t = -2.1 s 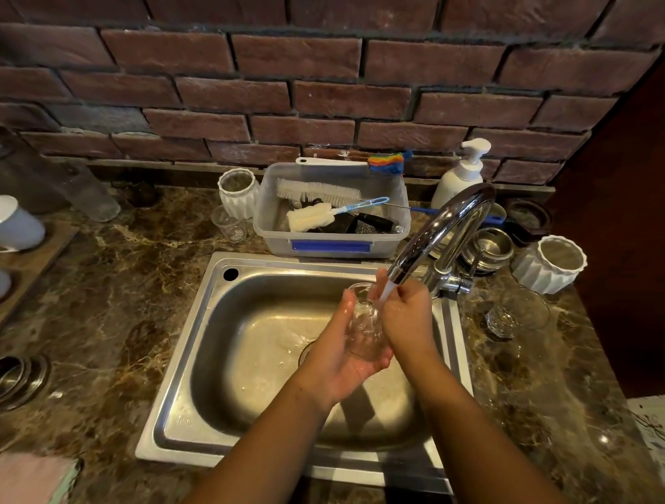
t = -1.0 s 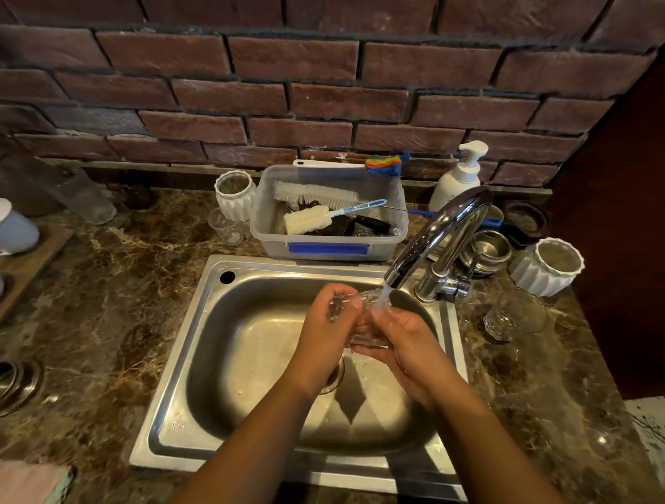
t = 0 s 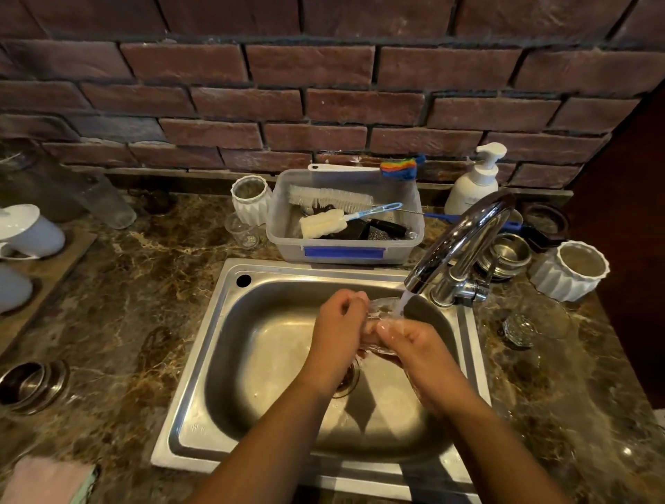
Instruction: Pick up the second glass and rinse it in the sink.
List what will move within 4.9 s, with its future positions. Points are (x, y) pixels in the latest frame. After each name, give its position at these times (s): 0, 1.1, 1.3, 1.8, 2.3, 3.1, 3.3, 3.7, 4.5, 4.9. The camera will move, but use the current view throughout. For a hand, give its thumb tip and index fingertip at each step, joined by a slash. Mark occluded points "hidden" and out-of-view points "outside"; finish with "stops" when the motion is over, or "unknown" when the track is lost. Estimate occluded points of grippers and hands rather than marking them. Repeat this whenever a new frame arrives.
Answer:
clear faceted drinking glass: (380, 323) (375, 325) (382, 326) (371, 327) (373, 328) (376, 326) (383, 318) (378, 328) (378, 338) (364, 371)
left hand: (362, 291)/(373, 304) (370, 294)/(379, 317) (368, 296)/(378, 307) (363, 299)/(375, 320) (360, 306)/(370, 319) (370, 300)/(381, 320) (365, 297)/(376, 301) (370, 302)/(379, 322) (371, 315)/(371, 312) (367, 352)/(362, 338)
right hand: (376, 325)/(356, 328) (369, 338)/(353, 338) (377, 320)/(358, 329) (355, 345)/(348, 355) (361, 343)/(350, 351) (360, 346)/(353, 349) (366, 328)/(356, 337) (363, 350)/(355, 350) (374, 338)/(388, 314) (364, 379)/(373, 344)

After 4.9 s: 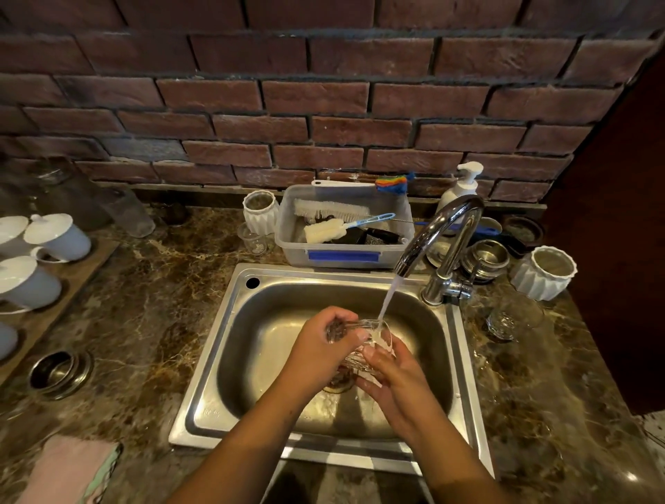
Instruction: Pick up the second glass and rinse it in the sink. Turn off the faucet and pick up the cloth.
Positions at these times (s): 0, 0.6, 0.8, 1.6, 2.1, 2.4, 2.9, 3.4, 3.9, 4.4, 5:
clear faceted drinking glass: (362, 345) (365, 369) (390, 379) (526, 390) (535, 365) stops
left hand: (364, 330)/(359, 319) (365, 353)/(359, 339) (393, 371)/(383, 367) (520, 416)/(514, 365) (535, 391)/(522, 344) (534, 391)/(525, 343) (520, 392)/(517, 351) (444, 449)/(422, 439) (454, 455)/(421, 434) stops
right hand: (361, 352)/(370, 328) (365, 381)/(376, 348) (398, 391)/(411, 350) (531, 414)/(524, 381) (541, 397)/(531, 350) (543, 401)/(533, 348) (561, 396)/(551, 349) (499, 304)/(506, 287) (447, 286)/(470, 273) (456, 291)/(476, 271) (458, 291)/(474, 268)

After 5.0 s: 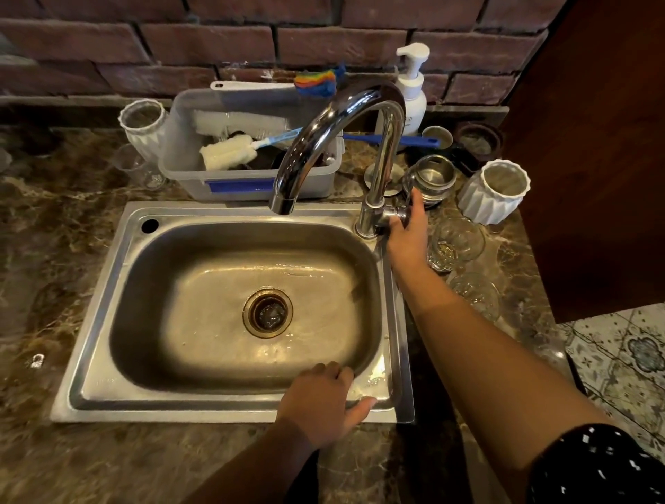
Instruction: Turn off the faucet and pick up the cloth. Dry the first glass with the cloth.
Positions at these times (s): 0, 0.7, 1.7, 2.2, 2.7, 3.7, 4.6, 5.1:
clear faceted drinking glass: (473, 298) (473, 298) (473, 298) (473, 298) (473, 298) (473, 298) (467, 302) (457, 298)
pink and green cloth: hidden outside outside outside outside outside outside (606, 377)
left hand: (372, 397)/(346, 375) (341, 417)/(327, 388) outside outside outside outside/(391, 497) (486, 335)/(459, 269) (493, 326)/(452, 273)
right hand: (394, 221)/(415, 191) (332, 378)/(349, 331) outside outside outside (415, 439)/(320, 405) outside/(563, 385) (593, 374)/(544, 343)

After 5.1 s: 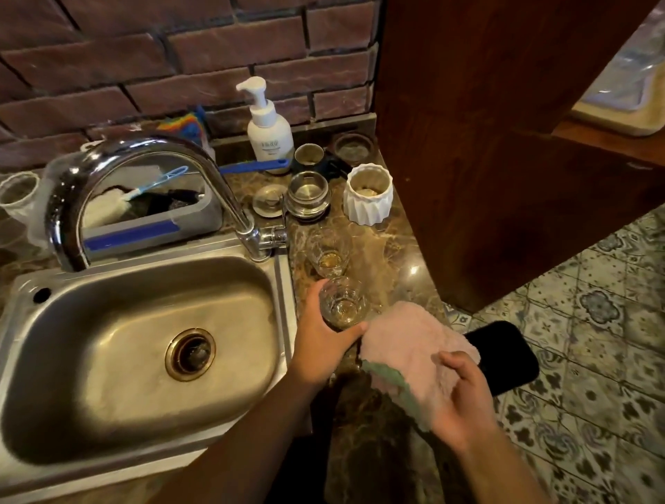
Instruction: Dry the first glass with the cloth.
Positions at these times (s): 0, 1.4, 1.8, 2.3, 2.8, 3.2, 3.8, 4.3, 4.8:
clear faceted drinking glass: (343, 303) hidden hidden hidden outside outside hidden hidden hidden
pink and green cloth: (412, 358) hidden hidden outside outside outside hidden hidden outside

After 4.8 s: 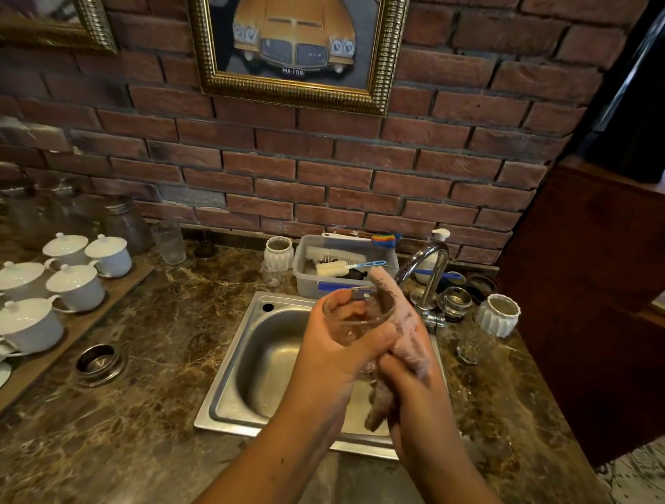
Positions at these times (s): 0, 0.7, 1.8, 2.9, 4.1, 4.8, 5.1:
clear faceted drinking glass: (359, 327) (340, 346) (363, 375) (369, 379) (367, 399) (376, 413) (346, 422)
pink and green cloth: (401, 335) (437, 356) (389, 378) (393, 381) (395, 397) (404, 401) (378, 393)
left hand: (402, 343)/(360, 297) (368, 371)/(347, 309) (344, 340)/(356, 345) (333, 340)/(355, 351) (359, 360)/(378, 369) (404, 442)/(395, 383) (360, 429)/(362, 420)
right hand: (365, 358)/(369, 316) (453, 336)/(418, 325) (358, 394)/(379, 324) (359, 391)/(381, 320) (365, 410)/(381, 322) (382, 401)/(371, 357) (368, 364)/(358, 358)

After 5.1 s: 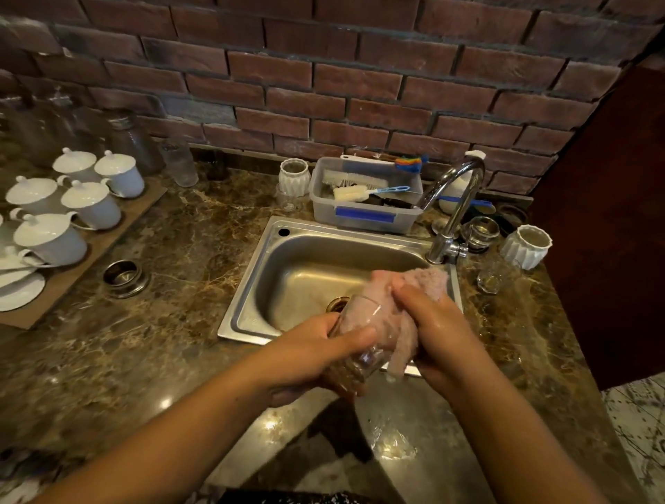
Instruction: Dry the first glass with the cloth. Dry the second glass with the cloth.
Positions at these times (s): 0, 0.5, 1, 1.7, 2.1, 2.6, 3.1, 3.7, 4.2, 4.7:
clear faceted drinking glass: (366, 335) (273, 361) (239, 357) (227, 354) (229, 355) stops
clear faceted drinking glass: (497, 274) (497, 274) (497, 274) (497, 274) (497, 274) (497, 274) (497, 274) (492, 276) (489, 278) (494, 301)
pink and green cloth: (400, 310) (319, 344) (272, 367) (254, 363) (278, 375) (391, 403) (548, 377) (572, 331) (594, 322) (624, 309)
left hand: (382, 339)/(382, 334) (284, 381)/(277, 331) (237, 388)/(242, 333) (223, 385)/(230, 333) (226, 390)/(216, 324) (302, 422)/(277, 394) (493, 337)/(485, 320) (514, 294)/(484, 261) (514, 289)/(490, 261) (528, 317)/(504, 283)
right hand: (392, 280)/(380, 275) (305, 327)/(317, 300) (262, 363)/(266, 334) (241, 358)/(254, 331) (279, 370)/(282, 356) (393, 403)/(380, 391) (555, 394)/(532, 368) (589, 344)/(560, 314) unknown

